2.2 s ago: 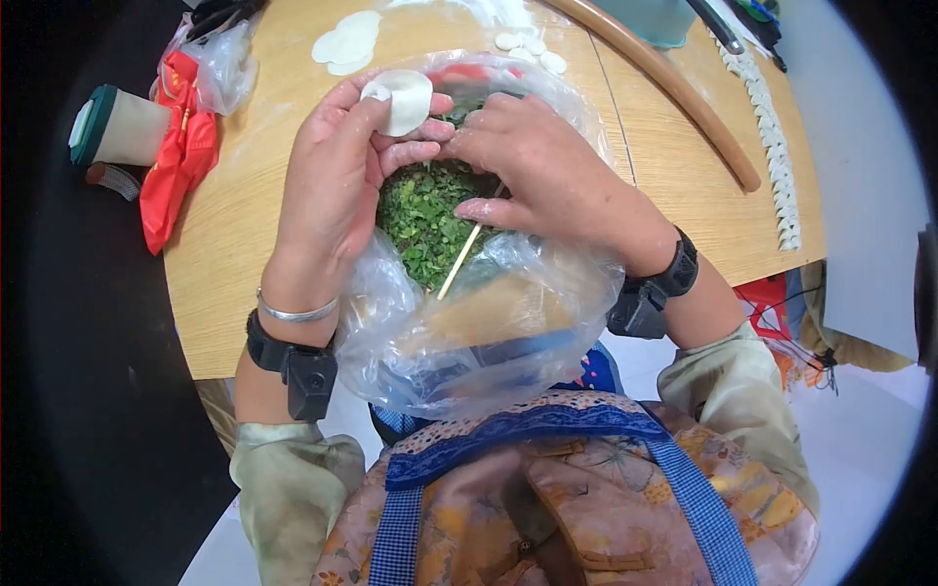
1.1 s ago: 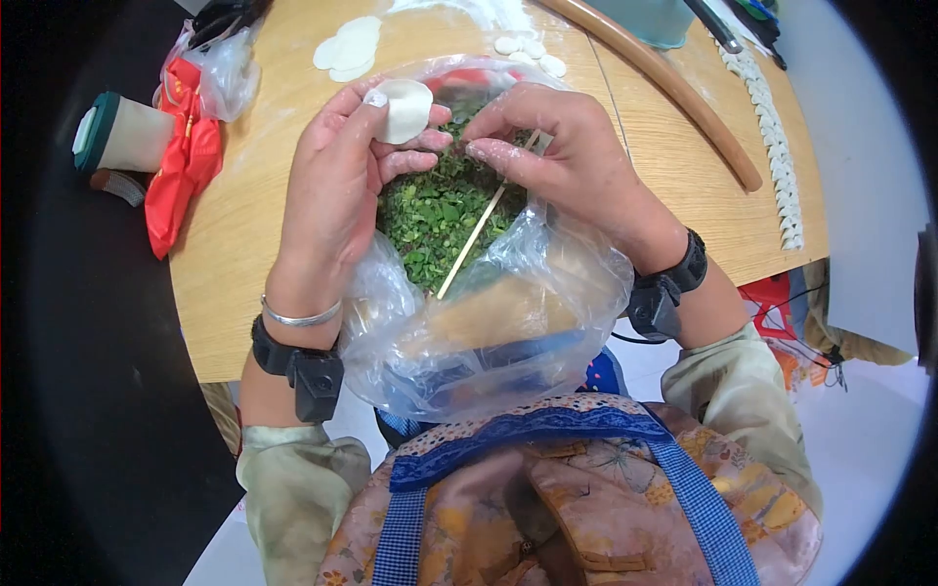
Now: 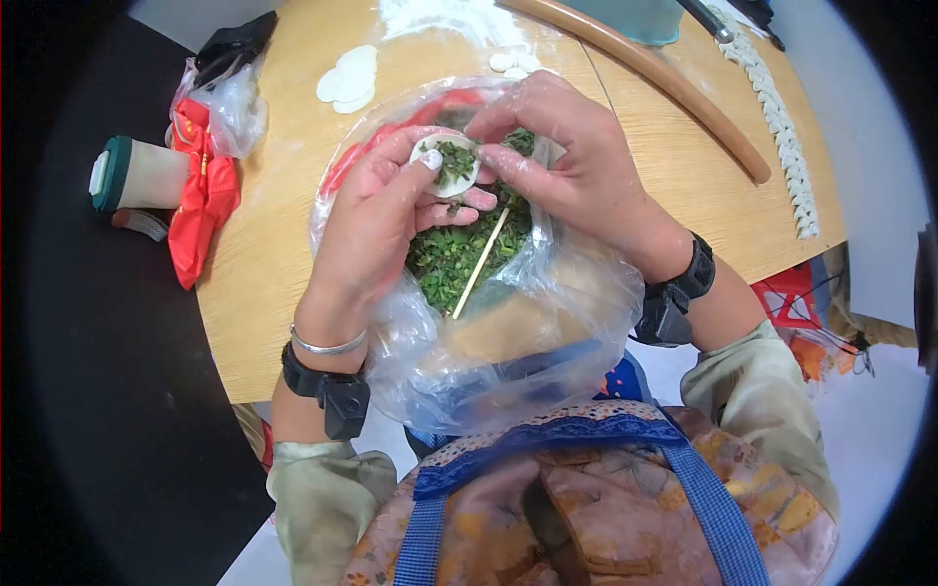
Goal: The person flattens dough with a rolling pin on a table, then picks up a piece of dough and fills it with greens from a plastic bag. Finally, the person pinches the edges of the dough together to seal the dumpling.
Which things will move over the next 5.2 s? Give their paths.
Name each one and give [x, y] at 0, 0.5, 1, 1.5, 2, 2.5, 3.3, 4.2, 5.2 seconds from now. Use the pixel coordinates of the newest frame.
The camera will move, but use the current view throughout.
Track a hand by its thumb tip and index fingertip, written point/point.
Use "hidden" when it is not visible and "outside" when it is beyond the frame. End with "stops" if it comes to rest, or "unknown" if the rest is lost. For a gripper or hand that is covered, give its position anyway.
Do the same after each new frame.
round white dumpling wrapper: [446, 164] [441, 164] [430, 154] [430, 155] [439, 158] [446, 172] [450, 162] [453, 153] [453, 161]
pinch of chopped greens: [454, 161] [448, 161] [436, 152] [433, 152] [445, 157] [448, 166] hidden hidden hidden
left hand: [436, 147]/[466, 138] [435, 149]/[462, 126] [415, 146]/[446, 121] [420, 142]/[449, 119] [427, 150]/[468, 136] [435, 144]/[473, 137] [461, 165]/[480, 142] [446, 154]/[463, 132] [458, 166]/[465, 144]
right hand: [495, 157]/[483, 133] [484, 168]/[480, 149] [490, 168]/[488, 143] [484, 177]/[475, 154] [478, 179]/[482, 161] [474, 181]/[478, 163] [485, 168]/[495, 146] [487, 187]/[509, 155] [483, 187]/[488, 151]

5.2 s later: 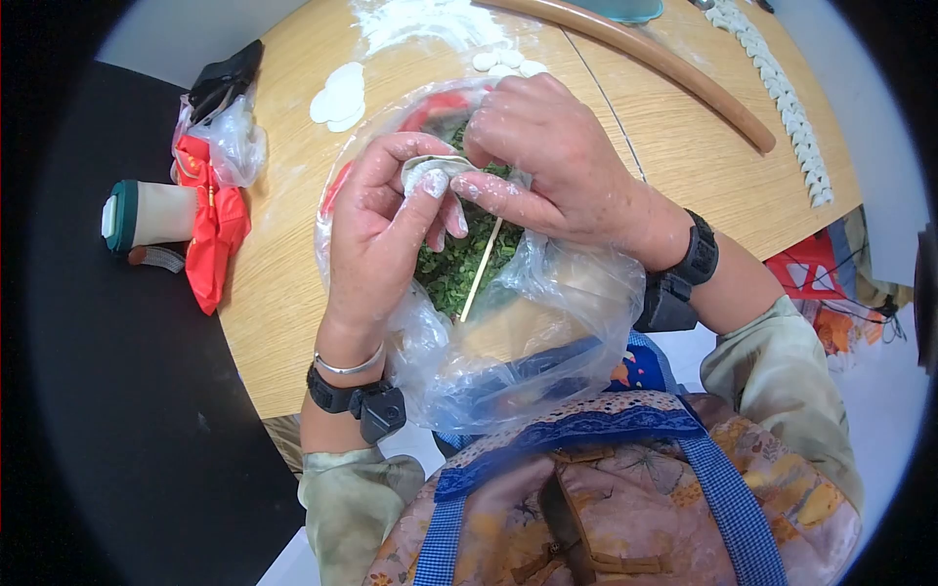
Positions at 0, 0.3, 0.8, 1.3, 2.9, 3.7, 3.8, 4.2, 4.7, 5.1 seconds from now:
left hand: [441, 174]/[447, 151] [448, 186]/[452, 154] [450, 190]/[448, 150] stops

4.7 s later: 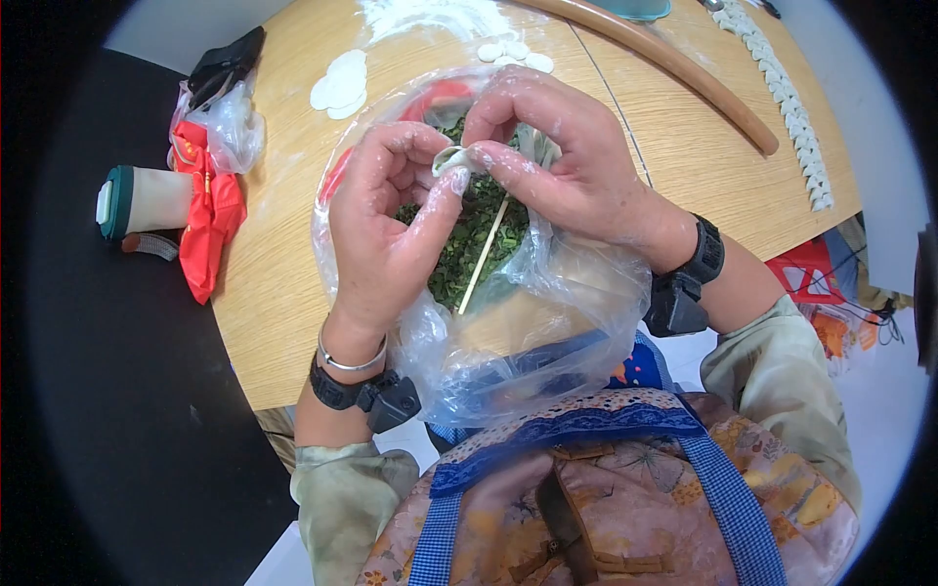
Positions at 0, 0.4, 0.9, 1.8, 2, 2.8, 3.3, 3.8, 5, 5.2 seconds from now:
round white dumpling wrapper: [453, 160] [451, 163] [452, 164] [448, 173] [452, 173] [478, 207] [493, 227] [488, 216] [468, 185] [468, 186]
left hand: [457, 183]/[439, 144] [459, 183]/[444, 146] [461, 184]/[439, 139] [473, 191]/[477, 151] [470, 190]/[476, 154] [475, 192]/[483, 155] [487, 217]/[480, 212] [481, 209]/[479, 197] [462, 187]/[465, 166] [463, 185]/[465, 162]
right hand: [480, 161]/[481, 144] [479, 166]/[480, 147] [480, 161]/[476, 147] [474, 179]/[476, 160] [473, 177]/[475, 157] [475, 181]/[473, 161] [471, 182]/[488, 183] [473, 180]/[494, 175] [473, 156]/[479, 159] [472, 163]/[470, 156]

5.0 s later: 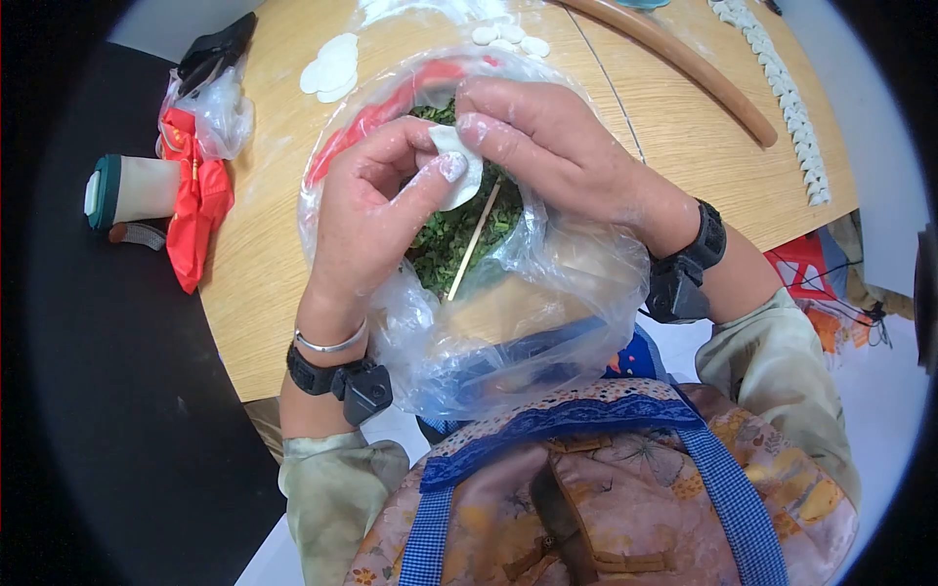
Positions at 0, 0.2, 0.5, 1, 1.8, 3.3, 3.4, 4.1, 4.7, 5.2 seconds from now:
round white dumpling wrapper: [459, 166] [460, 166] [451, 152] [437, 148] [431, 137] [473, 82] [553, 55] [738, 27] [739, 19] [743, 21]
left hand: [453, 167]/[457, 146] [454, 165]/[457, 142] [445, 156]/[446, 130] [435, 145]/[437, 127] [426, 138]/[433, 115] [425, 145]/[428, 134] [430, 152]/[435, 160] [452, 160]/[448, 172] stops
right hand: [465, 134]/[471, 138] [463, 141]/[462, 136] [464, 137]/[470, 136] [466, 143]/[469, 139] [469, 129]/[466, 130] [498, 113]/[490, 58] [581, 89]/[584, 25] [744, 31]/[740, 23] [744, 20]/[744, 18] [750, 27]/[746, 14]

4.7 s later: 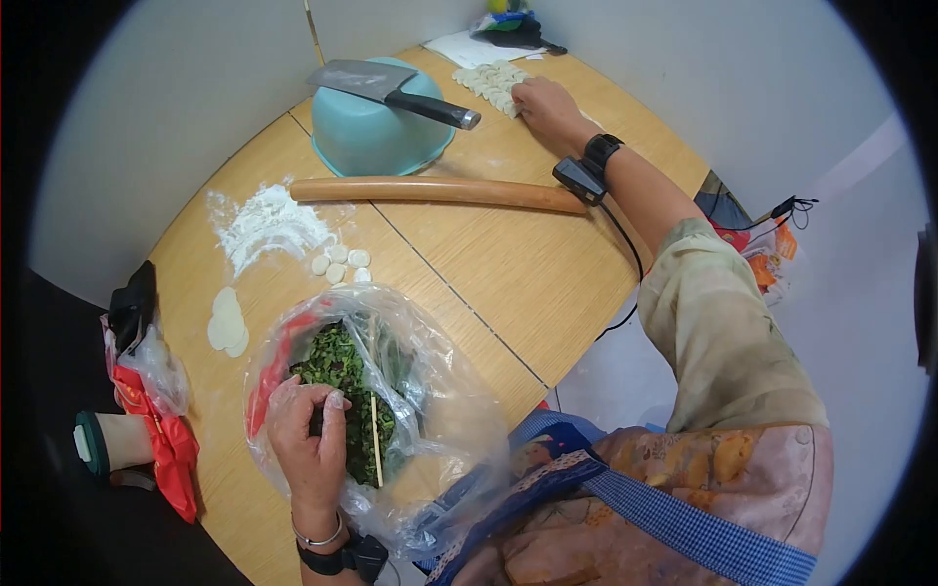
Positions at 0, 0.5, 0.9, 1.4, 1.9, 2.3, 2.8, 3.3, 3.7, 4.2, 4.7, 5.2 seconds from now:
long wooden rolling pin: [443, 190] [443, 190] [443, 190] [443, 193] [419, 195] [434, 196] stops
stack of white dumpling wrappers: [227, 322] [227, 322] [227, 322] [227, 322] [227, 322] [227, 322] [227, 322] [229, 317] [230, 316] [219, 288] [468, 271] [446, 264]
left hand: [333, 398]/[335, 405] [332, 400]/[332, 406] [333, 400]/[334, 406] [334, 403]/[337, 410] [332, 399]/[326, 407] [328, 397]/[327, 381] [205, 306]/[195, 303] [234, 319]/[219, 315] [233, 319]/[223, 314] [215, 282]/[212, 279] [470, 263]/[455, 244] [451, 234]/[434, 224]
right hand: [521, 102]/[520, 99] [529, 103]/[520, 94] [534, 111]/[532, 97] [490, 211]/[497, 196] [445, 220]/[440, 190] [370, 268]/[365, 258] [371, 261]/[371, 257] [375, 264]/[378, 262] [373, 269]/[377, 267] [375, 256]/[375, 250] [457, 136]/[459, 136] [457, 141]/[463, 140]

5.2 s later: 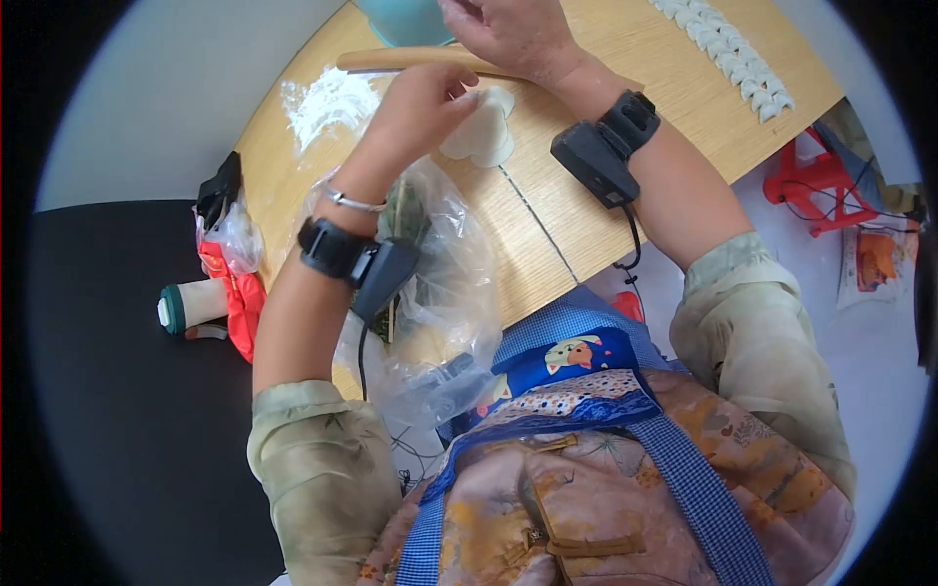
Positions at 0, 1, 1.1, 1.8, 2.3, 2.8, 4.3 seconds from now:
round white dumpling wrapper: hidden [365, 112] [362, 150] [301, 232] [263, 228] [291, 213] [289, 217]
left hand: [482, 96]/[470, 86] [348, 105]/[343, 100] [344, 146]/[341, 136] [279, 233]/[277, 208] [264, 236]/[270, 216] [276, 221]/[288, 202] [277, 222]/[288, 199]
right hand: [442, 1]/outside [377, 122]/[376, 123] [370, 151]/[373, 150] [290, 226]/[296, 214] [327, 270]/[328, 263] [373, 258]/[361, 247] [357, 284]/[352, 279]

